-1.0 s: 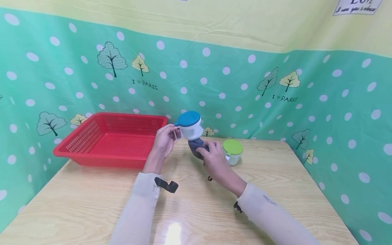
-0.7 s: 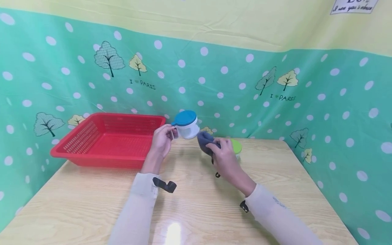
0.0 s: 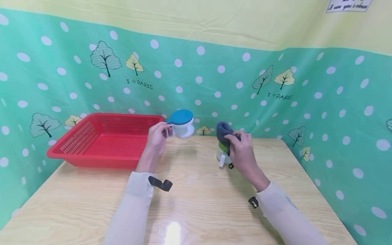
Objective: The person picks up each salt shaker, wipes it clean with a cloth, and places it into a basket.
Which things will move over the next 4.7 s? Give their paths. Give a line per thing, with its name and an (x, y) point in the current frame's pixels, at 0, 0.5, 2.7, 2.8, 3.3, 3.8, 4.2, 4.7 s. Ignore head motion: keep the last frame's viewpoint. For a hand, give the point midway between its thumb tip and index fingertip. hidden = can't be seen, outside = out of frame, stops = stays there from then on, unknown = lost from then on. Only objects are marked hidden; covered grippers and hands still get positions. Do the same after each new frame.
blue-lidded salt shaker: (182, 124) (152, 118) (136, 138) (138, 138) stops
dark blue-gray cloth: (225, 133) (248, 134) (257, 152) stops
left hand: (165, 126) (135, 120) (124, 140) (125, 141) (123, 144) (124, 132) (148, 124) (183, 132)
right hand: (228, 141) (250, 140) (254, 153) stops

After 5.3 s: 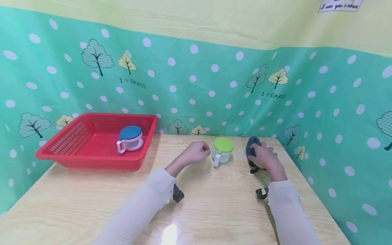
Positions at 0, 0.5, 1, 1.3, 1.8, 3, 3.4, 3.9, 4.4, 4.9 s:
green-lidded salt shaker: (223, 150) (223, 150) (223, 150) (224, 150) (224, 150) (221, 148) (216, 143) (205, 141) (201, 142) (199, 142)
dark blue-gray cloth: (252, 150) (252, 151) (252, 150) (252, 150) (252, 150) (252, 150) (251, 149) (243, 130) (223, 123) (213, 127)
left hand: (208, 152) (213, 160) (217, 161) (219, 162) (220, 161) (212, 152) (206, 147) (193, 145) (189, 145) (188, 145)
right hand: (249, 152) (249, 152) (249, 152) (250, 152) (249, 152) (253, 152) (254, 151) (246, 136) (225, 132) (214, 137)

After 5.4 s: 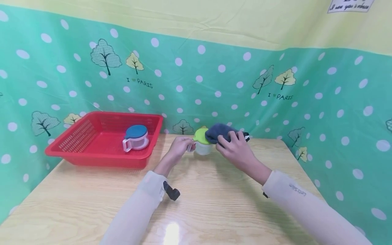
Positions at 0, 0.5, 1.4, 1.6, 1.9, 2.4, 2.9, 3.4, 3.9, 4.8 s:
dark blue-gray cloth: (219, 133) (215, 128) (211, 130) (210, 128) (210, 132) (206, 130) (205, 130) (204, 130) (210, 124) (221, 134)
right hand: (219, 145) (216, 140) (212, 142) (211, 141) (213, 146) (208, 144) (207, 144) (205, 143) (210, 136) (221, 139)

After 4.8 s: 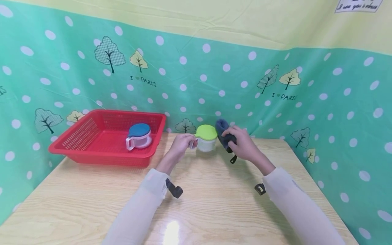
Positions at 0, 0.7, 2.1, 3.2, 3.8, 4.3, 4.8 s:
green-lidded salt shaker: (206, 138) (206, 135) (200, 133) (200, 132) (201, 132) (202, 133) (209, 140)
dark blue-gray cloth: (225, 133) (225, 135) (220, 140) (209, 152) (207, 154) (221, 145) (225, 133)
right hand: (225, 139) (224, 140) (221, 144) (212, 155) (213, 155) (226, 146) (228, 135)

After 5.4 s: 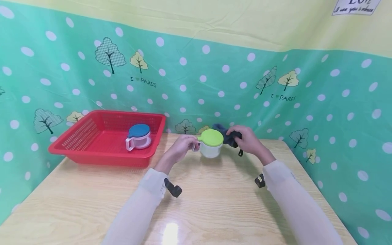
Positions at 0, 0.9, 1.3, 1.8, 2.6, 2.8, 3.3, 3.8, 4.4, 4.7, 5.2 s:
green-lidded salt shaker: (211, 144) (215, 149) (216, 150) (214, 148) (206, 141) (205, 140) (206, 143) (205, 144) (208, 145) (206, 145) (204, 147)
dark blue-gray cloth: (225, 134) (218, 132) (215, 131) (214, 131) (222, 128) (221, 128) (216, 128) (213, 128) (213, 126) (212, 127) (212, 133)
right hand: (230, 137) (225, 136) (223, 135) (221, 136) (229, 132) (226, 138) (216, 140) (214, 142) (213, 138) (212, 140) (212, 148)

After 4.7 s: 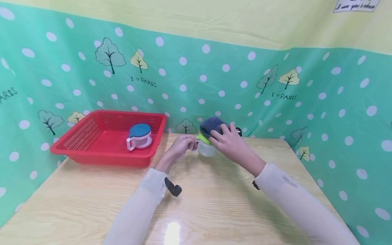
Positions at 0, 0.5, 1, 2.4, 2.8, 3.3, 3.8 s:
green-lidded salt shaker: (207, 144) (205, 147) (208, 143) (199, 133) (200, 132) stops
dark blue-gray cloth: (212, 127) (213, 133) (215, 123) (211, 138) (209, 146) (216, 144) (228, 139)
left hand: (194, 143) (194, 143) (195, 142) (188, 136) (187, 135) (186, 134) (184, 132)
right hand: (212, 140) (212, 148) (215, 136) (209, 154) (207, 160) (216, 156) (230, 147)

